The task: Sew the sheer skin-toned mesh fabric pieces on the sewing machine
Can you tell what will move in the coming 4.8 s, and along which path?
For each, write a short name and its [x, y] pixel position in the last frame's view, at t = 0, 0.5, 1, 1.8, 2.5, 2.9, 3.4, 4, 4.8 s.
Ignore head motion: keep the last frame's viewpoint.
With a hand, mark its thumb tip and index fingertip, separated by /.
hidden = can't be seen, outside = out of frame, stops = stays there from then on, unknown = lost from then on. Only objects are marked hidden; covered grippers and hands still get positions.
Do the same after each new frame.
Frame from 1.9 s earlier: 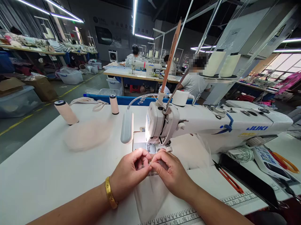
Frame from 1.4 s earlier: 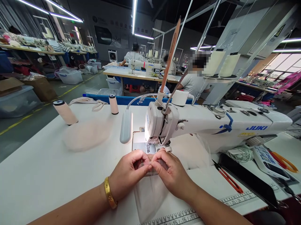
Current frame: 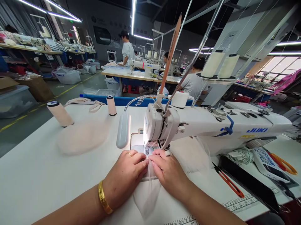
sheer skin-toned mesh fabric piece: [148, 184] [148, 180] [148, 171] [149, 160] [148, 169] [147, 161] [149, 167] [148, 162] [148, 163]
left hand: [145, 164]/[150, 166] [144, 163]/[150, 163] [136, 173]/[139, 182] [148, 162]/[145, 171] [147, 164]/[148, 169] [140, 159]/[149, 162] [142, 168]/[145, 178] [145, 162]/[148, 168] [141, 164]/[146, 171]
right hand: [157, 162]/[147, 162] [157, 159]/[149, 158] [152, 183]/[153, 180] [160, 156]/[161, 169] [154, 173]/[158, 177] [155, 161]/[152, 164] [152, 176]/[158, 179] [152, 171]/[153, 172] [156, 169]/[154, 175]

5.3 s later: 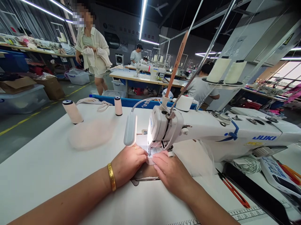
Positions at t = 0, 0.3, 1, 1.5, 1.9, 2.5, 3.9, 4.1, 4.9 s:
sheer skin-toned mesh fabric piece: [150, 159] [149, 157] [150, 167] [151, 168] [151, 164] [150, 165] [137, 176] [137, 179] [147, 189]
left hand: [145, 156]/[148, 163] [145, 154]/[145, 161] [143, 162]/[141, 172] [147, 165]/[147, 173] [143, 159]/[148, 166] [143, 167]/[148, 177] [131, 161]/[132, 159] [132, 156]/[132, 163] [142, 162]/[143, 170]
right hand: [159, 164]/[155, 169] [157, 163]/[150, 162] [160, 171]/[154, 175] [162, 171]/[155, 173] [166, 168]/[157, 170] [160, 169]/[153, 172] [148, 186]/[136, 188] [152, 192]/[141, 195] [152, 170]/[151, 168]

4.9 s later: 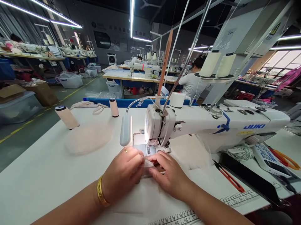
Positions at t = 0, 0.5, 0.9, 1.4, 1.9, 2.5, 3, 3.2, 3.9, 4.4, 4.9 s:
left hand: [140, 161]/[142, 168] [144, 161]/[152, 158] [144, 161]/[151, 159] [145, 160]/[151, 158] [144, 159]/[151, 160] [143, 160]/[149, 164] [143, 160]/[148, 166] [144, 161]/[155, 157] [145, 161]/[152, 161] [144, 160]/[153, 159] [144, 161]/[152, 158]
right hand: [151, 168]/[150, 166] [154, 165]/[157, 173] [153, 164]/[154, 172] [152, 163]/[153, 172] [152, 163]/[152, 173] [152, 164]/[153, 175] [152, 164]/[154, 175] stops

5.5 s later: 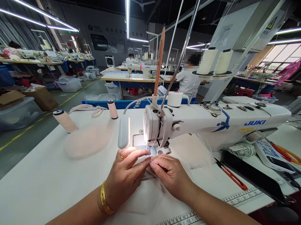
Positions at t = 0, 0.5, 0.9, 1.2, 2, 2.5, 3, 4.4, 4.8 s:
left hand: [144, 162]/[152, 159] [144, 162]/[152, 160] [144, 161]/[151, 161] [143, 161]/[151, 162] [143, 162]/[147, 170] [145, 163]/[154, 163] [144, 161]/[149, 165] [142, 161]/[154, 161] [142, 161]/[152, 162]
right hand: [153, 163]/[157, 175] [153, 162]/[157, 175] [152, 162]/[154, 176] [152, 163]/[158, 177] [154, 165]/[152, 167] [156, 165]/[154, 171] [154, 165]/[151, 164] [155, 163]/[156, 169] [155, 163]/[155, 170]

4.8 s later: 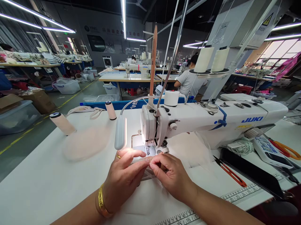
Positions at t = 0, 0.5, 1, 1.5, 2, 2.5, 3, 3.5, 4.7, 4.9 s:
sheer skin-toned mesh fabric piece: [148, 189] [148, 189] [147, 189] [147, 188] [148, 190] outside [154, 199] [153, 191] [153, 167] [150, 167]
left hand: [141, 162]/[150, 163] [141, 161]/[148, 165] [143, 162]/[146, 168] [143, 163]/[147, 168] [144, 167]/[148, 172] outside [148, 170]/[146, 180] [147, 171]/[147, 175] [148, 171]/[153, 160] [142, 164]/[151, 164]
right hand: [153, 163]/[154, 170] [152, 164]/[153, 170] [151, 168]/[149, 166] [153, 166]/[152, 168] [155, 168]/[152, 173] [170, 212]/[174, 220] [152, 162]/[153, 164] [154, 168]/[152, 173] [158, 161]/[157, 166] [152, 186]/[157, 177]

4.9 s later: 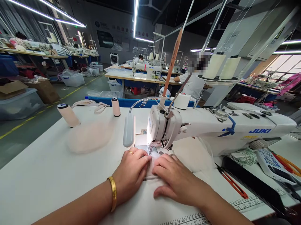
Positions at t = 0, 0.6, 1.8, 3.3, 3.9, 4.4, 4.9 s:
sheer skin-toned mesh fabric piece: [152, 167] [155, 159] [153, 164] [151, 159] [149, 160] stops
left hand: [144, 164]/[153, 165] [148, 157]/[148, 163] [147, 161]/[149, 170] [146, 171]/[145, 172] [146, 166]/[141, 172] [147, 167]/[149, 174] [148, 174]/[151, 177]
right hand: [153, 186]/[159, 178] [160, 153]/[163, 166] [153, 173]/[155, 171] [158, 167]/[152, 165] [162, 167]/[154, 170] [160, 167]/[155, 170] [162, 168]/[152, 169]

